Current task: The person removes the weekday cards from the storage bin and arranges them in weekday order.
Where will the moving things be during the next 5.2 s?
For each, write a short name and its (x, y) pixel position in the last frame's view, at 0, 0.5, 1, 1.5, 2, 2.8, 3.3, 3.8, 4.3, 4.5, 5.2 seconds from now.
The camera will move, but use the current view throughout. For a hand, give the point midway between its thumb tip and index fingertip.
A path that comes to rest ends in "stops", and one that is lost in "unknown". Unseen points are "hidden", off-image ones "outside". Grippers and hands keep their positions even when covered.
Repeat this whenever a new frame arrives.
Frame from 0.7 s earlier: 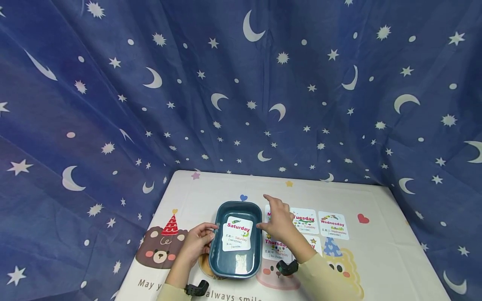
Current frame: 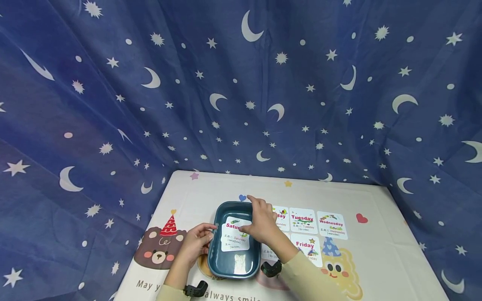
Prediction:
right hand: (242, 212) (234, 215) (227, 218) (229, 223) (233, 226) (233, 232) (234, 223) (234, 221) (236, 216) (235, 216) (239, 212)

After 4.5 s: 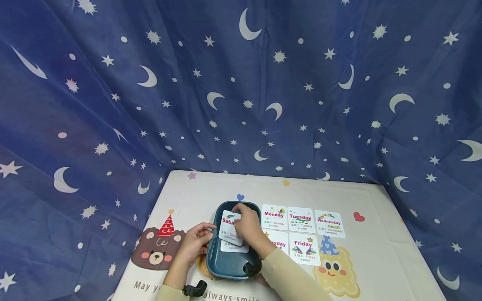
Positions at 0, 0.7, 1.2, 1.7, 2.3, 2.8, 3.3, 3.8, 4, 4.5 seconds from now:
white Saturday card: (233, 228) (235, 225) (245, 222) (255, 221) (273, 223) (287, 227) (305, 234) (323, 242) (330, 246) (337, 251)
right hand: (234, 215) (237, 212) (247, 210) (258, 209) (276, 211) (289, 215) (305, 222) (321, 229) (327, 232) (334, 238)

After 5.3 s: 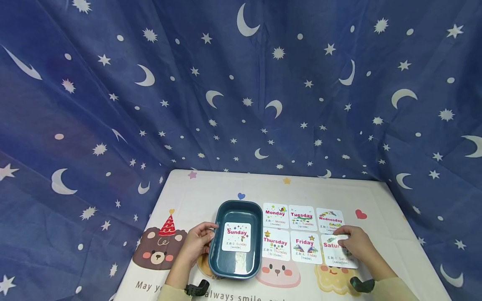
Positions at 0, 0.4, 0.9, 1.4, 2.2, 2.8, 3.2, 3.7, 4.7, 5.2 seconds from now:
right hand: (336, 238) (336, 239) (336, 239) (338, 239) (337, 237) (338, 234) (333, 227) (319, 222) (290, 214) (275, 213)

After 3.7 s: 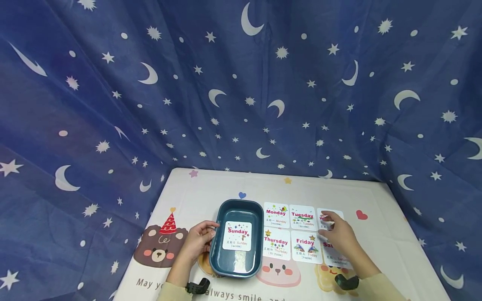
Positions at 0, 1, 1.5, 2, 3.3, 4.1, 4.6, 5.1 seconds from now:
right hand: (320, 222) (291, 213) (276, 212) (262, 212) (231, 218) (229, 226) (233, 232) (236, 231)

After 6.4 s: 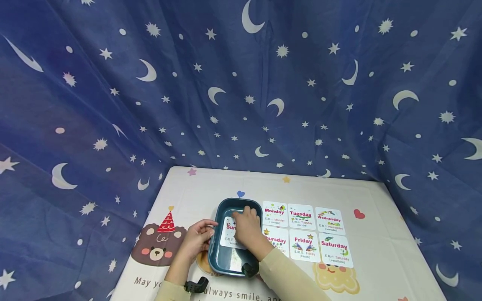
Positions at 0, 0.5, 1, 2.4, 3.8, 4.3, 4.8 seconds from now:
white Sunday card: (235, 232) (234, 231) (233, 231) (237, 227) (270, 236) (278, 246) (279, 257)
right hand: (234, 223) (235, 221) (235, 219) (240, 214) (273, 224) (280, 233) (279, 244)

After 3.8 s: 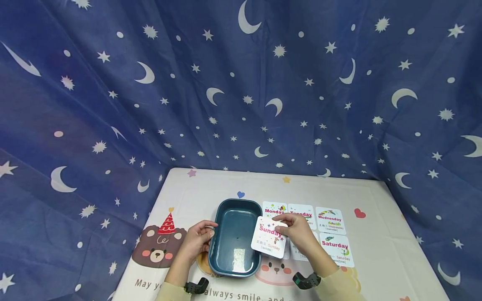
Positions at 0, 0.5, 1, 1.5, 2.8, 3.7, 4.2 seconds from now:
white Sunday card: (270, 237) (278, 247) (279, 258) (277, 268) (275, 277) stops
right hand: (273, 224) (280, 233) (280, 245) (278, 255) (276, 264) stops

